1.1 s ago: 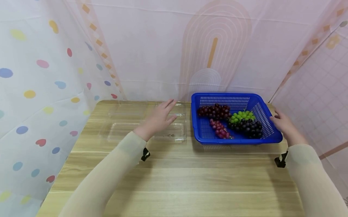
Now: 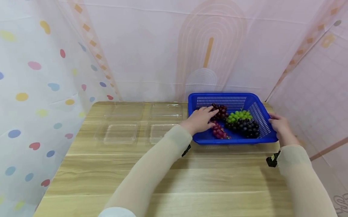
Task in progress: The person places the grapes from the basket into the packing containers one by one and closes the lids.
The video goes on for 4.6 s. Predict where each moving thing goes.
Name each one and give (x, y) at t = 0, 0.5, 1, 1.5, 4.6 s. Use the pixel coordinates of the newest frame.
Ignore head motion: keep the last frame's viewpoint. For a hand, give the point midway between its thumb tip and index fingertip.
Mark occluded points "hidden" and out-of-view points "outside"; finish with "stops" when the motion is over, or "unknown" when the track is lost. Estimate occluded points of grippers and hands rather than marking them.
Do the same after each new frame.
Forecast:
small pink-red grape bunch: (218, 131) (218, 131) (222, 133) (220, 133) (173, 109)

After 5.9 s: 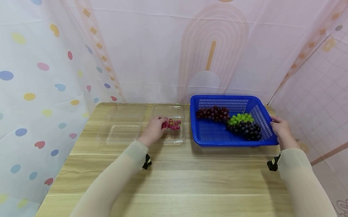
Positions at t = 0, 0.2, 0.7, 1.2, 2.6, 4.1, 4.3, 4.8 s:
left hand: (159, 124) (160, 125) (160, 127) (158, 128) (148, 118) (142, 124) (141, 124) unknown
right hand: (263, 119) (263, 119) (263, 119) (263, 119) (263, 119) (254, 110) (240, 105) unknown

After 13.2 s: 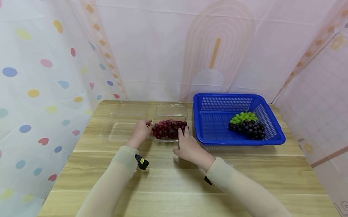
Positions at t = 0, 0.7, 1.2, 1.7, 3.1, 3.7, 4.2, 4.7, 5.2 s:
right hand: (168, 138) (168, 137) (169, 139) (170, 140) (158, 136) (157, 138) (158, 140) (154, 134) (150, 134)

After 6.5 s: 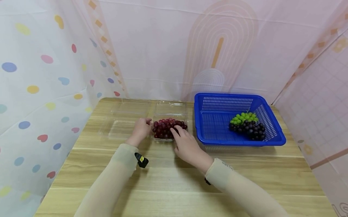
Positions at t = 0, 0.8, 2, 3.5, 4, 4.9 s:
right hand: (166, 136) (160, 139) (163, 139) (170, 136) (173, 112) (168, 110)

